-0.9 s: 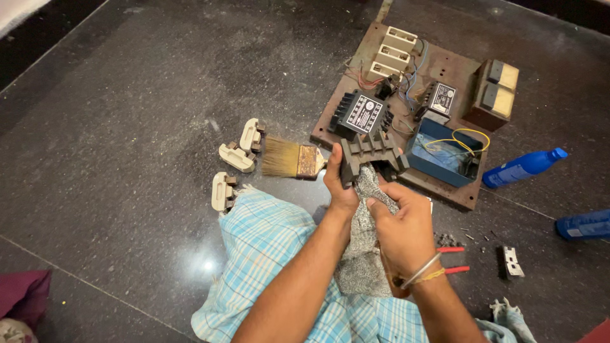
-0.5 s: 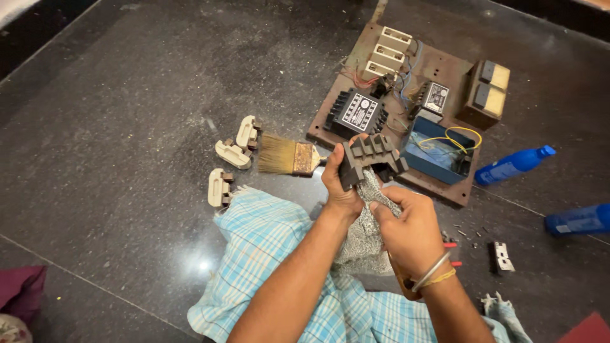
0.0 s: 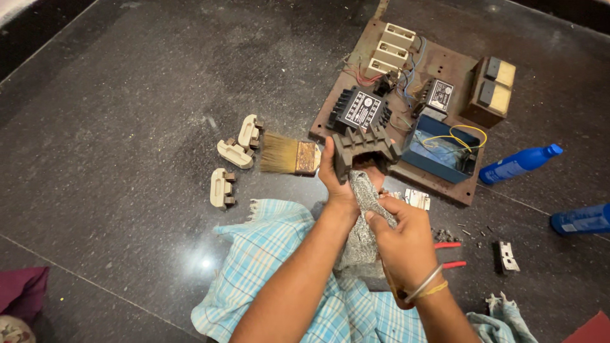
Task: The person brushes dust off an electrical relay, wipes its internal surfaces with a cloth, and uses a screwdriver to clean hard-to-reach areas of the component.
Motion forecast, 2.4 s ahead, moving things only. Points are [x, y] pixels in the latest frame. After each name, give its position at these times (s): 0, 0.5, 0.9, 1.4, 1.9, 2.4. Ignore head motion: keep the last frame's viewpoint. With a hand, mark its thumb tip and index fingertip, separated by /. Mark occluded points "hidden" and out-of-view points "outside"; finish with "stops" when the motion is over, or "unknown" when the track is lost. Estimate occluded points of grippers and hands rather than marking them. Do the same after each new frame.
dark grey ribbed relay housing: [366, 152] [367, 155] [380, 163] [381, 165] [382, 166] [385, 172]
left hand: [324, 140]/[361, 128] [323, 142]/[369, 131] [338, 148]/[382, 139] [344, 149]/[387, 138] [347, 152]/[387, 138] [352, 154]/[389, 140]
right hand: [367, 215]/[363, 208] [372, 214]/[368, 204] [375, 209]/[370, 202] [379, 212]/[372, 207] stops

